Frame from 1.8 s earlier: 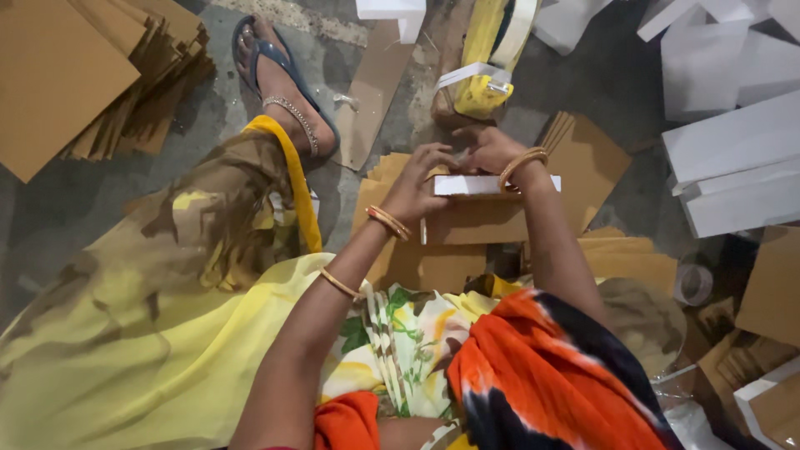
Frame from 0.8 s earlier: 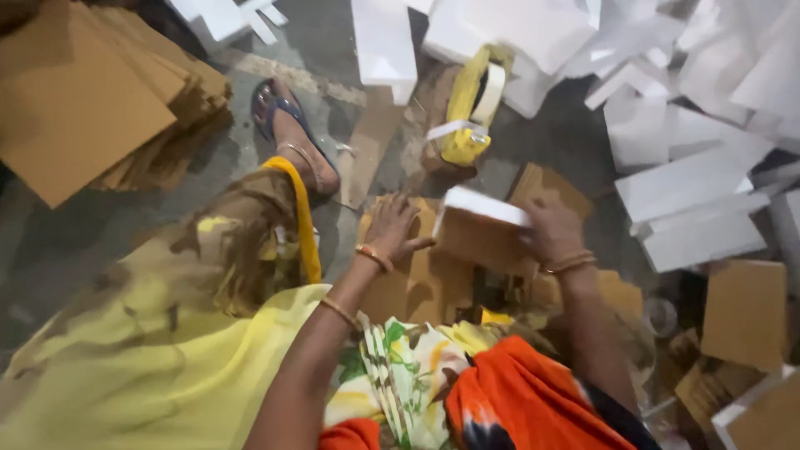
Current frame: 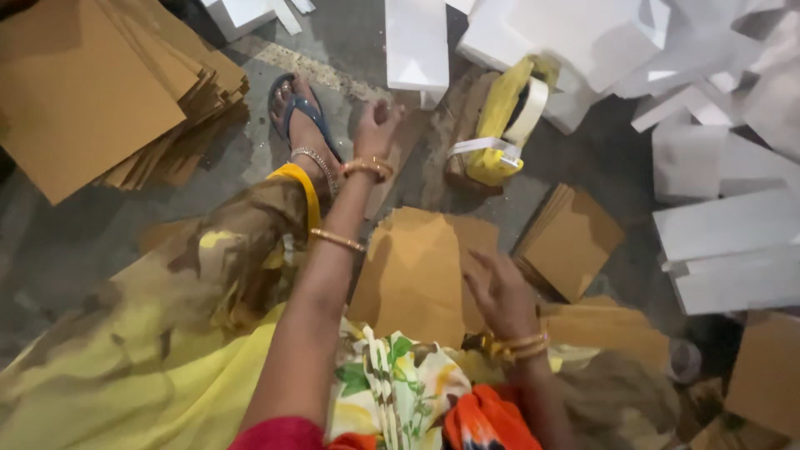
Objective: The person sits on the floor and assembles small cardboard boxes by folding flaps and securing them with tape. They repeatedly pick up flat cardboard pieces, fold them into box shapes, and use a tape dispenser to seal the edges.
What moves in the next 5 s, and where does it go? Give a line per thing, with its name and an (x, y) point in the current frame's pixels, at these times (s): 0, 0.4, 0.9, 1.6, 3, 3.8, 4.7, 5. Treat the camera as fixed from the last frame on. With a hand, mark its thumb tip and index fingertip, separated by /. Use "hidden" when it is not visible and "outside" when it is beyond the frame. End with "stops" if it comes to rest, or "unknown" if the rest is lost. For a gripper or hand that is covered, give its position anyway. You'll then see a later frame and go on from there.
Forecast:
white L-shaped foam piece: (416, 45) (421, 44) (445, 172) (512, 289) (478, 303) (541, 260) (534, 251) (532, 237)
large creased brown cardboard sheet: (422, 275) (426, 277) (445, 244) (438, 293) (462, 216) (475, 190) hidden hidden
left hand: (402, 110)/(387, 104) (400, 78)/(384, 70) (370, 156)/(364, 141) (410, 269)/(424, 262) (444, 254)/(427, 214) (471, 227)/(488, 196) (466, 237)/(463, 215) (468, 242)/(463, 220)
right hand: (465, 278)/(475, 248) (455, 288)/(499, 254) (485, 243)/(492, 234) (509, 254)/(528, 240) (484, 274)/(496, 262) (499, 233)/(527, 215) (518, 224)/(521, 213) (540, 218)/(576, 218)

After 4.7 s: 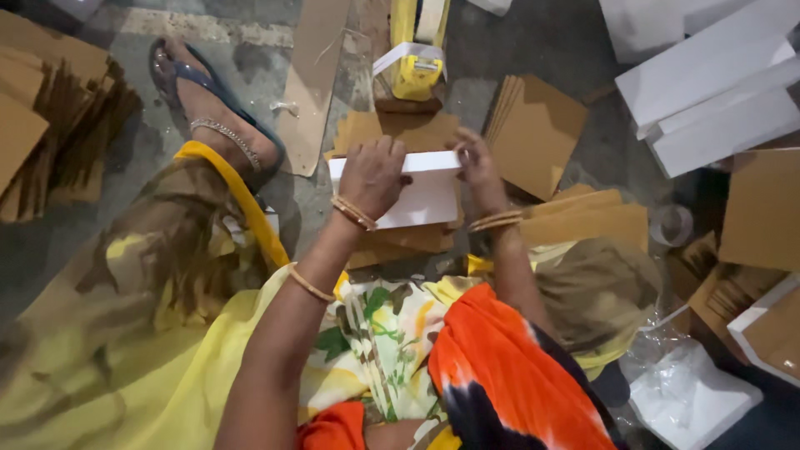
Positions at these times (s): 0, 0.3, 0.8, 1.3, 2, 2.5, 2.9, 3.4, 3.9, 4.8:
white L-shaped foam piece: (415, 180) (414, 183) (414, 182) (413, 185) (358, 216) (426, 179) (406, 171) (407, 167) (392, 147) (392, 131)
small folded brown cardboard sheet: (540, 135) (540, 135) (539, 119) (537, 131) (377, 196) (380, 219) (385, 219) (398, 208) (384, 189) (374, 179)
left hand: (406, 178)/(396, 155) (409, 183)/(396, 161) (408, 180)/(396, 162) (405, 182)/(396, 161) (395, 161)/(393, 154) (412, 183)/(404, 171) (387, 179)/(388, 164) (387, 179)/(386, 160) (372, 155)/(372, 140) (381, 144)/(371, 128)
right hand: (460, 150)/(464, 137) (489, 137)/(527, 128) (497, 139)/(528, 131) (554, 127)/(568, 115) (426, 244)/(404, 223) (414, 245)/(399, 218) (402, 241)/(396, 205) (459, 156)/(442, 144) (440, 130)/(431, 124) (425, 159)/(427, 157)

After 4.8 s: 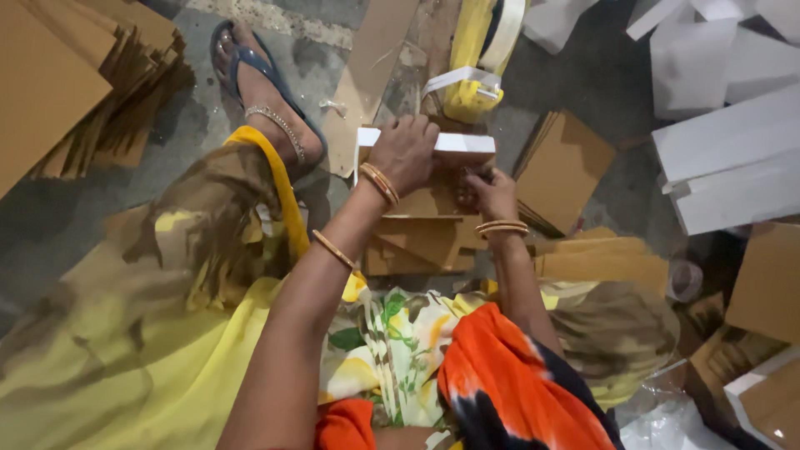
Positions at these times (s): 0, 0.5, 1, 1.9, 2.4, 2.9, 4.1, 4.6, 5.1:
white L-shaped foam piece: (445, 144) (448, 148) (443, 150) (460, 179) (474, 184) (492, 166) (475, 179) (472, 188) (471, 190)
small folded brown cardboard sheet: (431, 191) (435, 195) (431, 196) (443, 217) (458, 218) (486, 197) (463, 215) (466, 224) (465, 226)
left hand: (435, 156)/(430, 139) (433, 157)/(432, 140) (431, 160)/(432, 144) (422, 181)/(435, 160) (421, 180)/(439, 163) (447, 165)/(461, 145) (438, 182)/(450, 155) (422, 196)/(429, 162) (423, 196)/(429, 169)
right hand: (468, 176)/(470, 174) (477, 171)/(489, 125) (469, 135)/(497, 92) (495, 205)/(500, 175) (503, 94)/(498, 93) (450, 189)/(448, 182) (470, 149)/(489, 102) (457, 169)/(456, 145) (470, 159)/(476, 148)

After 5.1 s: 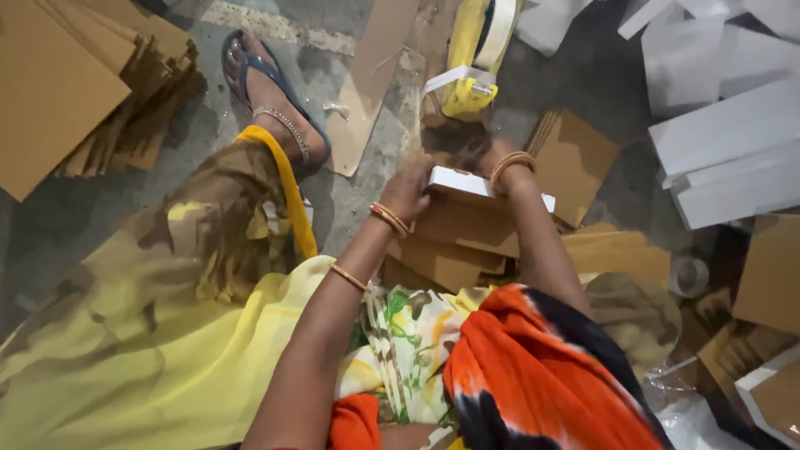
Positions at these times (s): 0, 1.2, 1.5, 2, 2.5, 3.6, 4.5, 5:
white L-shaped foam piece: (472, 185) (488, 146) (518, 124) (457, 169) (447, 149) (448, 138) (447, 137) (455, 176)
small folded brown cardboard sheet: (468, 221) (483, 187) (531, 162) (455, 201) (441, 188) (436, 188) (441, 182) (443, 210)
left hand: (426, 192)/(431, 165) (464, 166)/(449, 110) (473, 185)/(472, 139) (430, 175)/(439, 157) (425, 155)/(431, 138) (424, 152)/(427, 133) (425, 153)/(429, 134) (432, 180)/(441, 162)
right hand: (471, 156)/(477, 144) (511, 182)/(534, 160) (513, 194)/(517, 173) (478, 226)/(523, 196) (485, 206)/(493, 177) (470, 161)/(473, 165) (477, 117)/(492, 76) (486, 169)/(490, 142)

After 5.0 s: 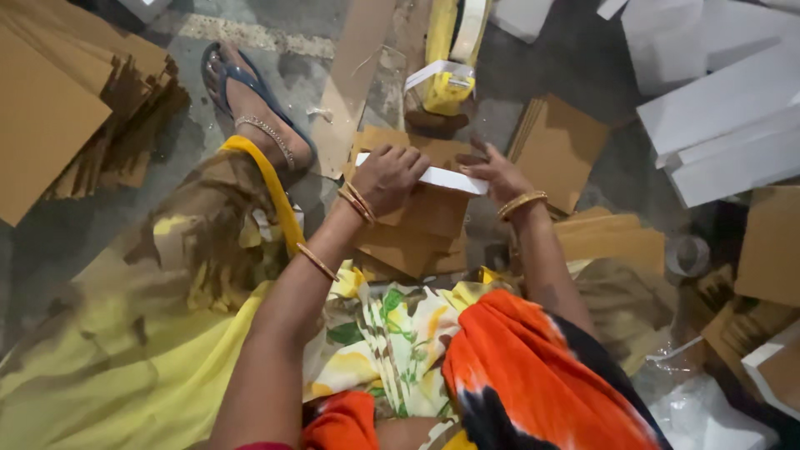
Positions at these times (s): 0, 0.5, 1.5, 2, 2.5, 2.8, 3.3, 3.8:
white L-shaped foam piece: (438, 176) (438, 172) (445, 166) (478, 156) (478, 158) (449, 150) (449, 174) (454, 181)
small folded brown cardboard sheet: (429, 210) (427, 209) (440, 202) (473, 191) (472, 190) (450, 193) (450, 212) (451, 218)
left hand: (413, 181)/(421, 163) (410, 176)/(422, 162) (400, 168)/(409, 145) (425, 155)/(439, 131) (435, 166)/(434, 142) (423, 165)/(431, 142) (408, 180)/(428, 153) (409, 188)/(417, 167)
right hand: (469, 167)/(472, 141) (475, 171)/(479, 150) (468, 91)/(465, 93) (433, 175)/(431, 170) (432, 181)/(431, 179) (454, 134)/(472, 102) (439, 149)/(463, 99) (442, 168)/(441, 147)

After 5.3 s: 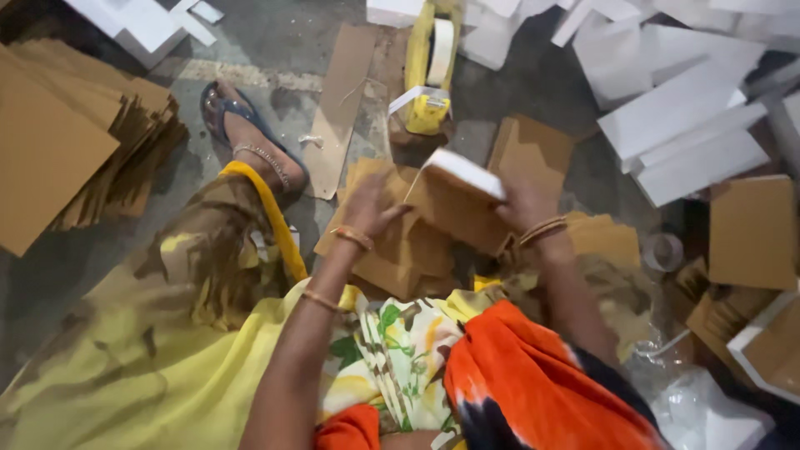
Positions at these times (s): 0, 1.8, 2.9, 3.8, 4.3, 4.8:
white L-shaped foam piece: (675, 119) hidden (404, 205) (407, 215) stops
large creased brown cardboard sheet: (394, 238) (401, 224) (390, 161) hidden hidden hidden
left hand: (403, 209)/(388, 169) (369, 215)/(348, 191) (343, 193)/(349, 190) (373, 210)/(367, 189) (388, 212)/(381, 195) (386, 214)/(376, 190)

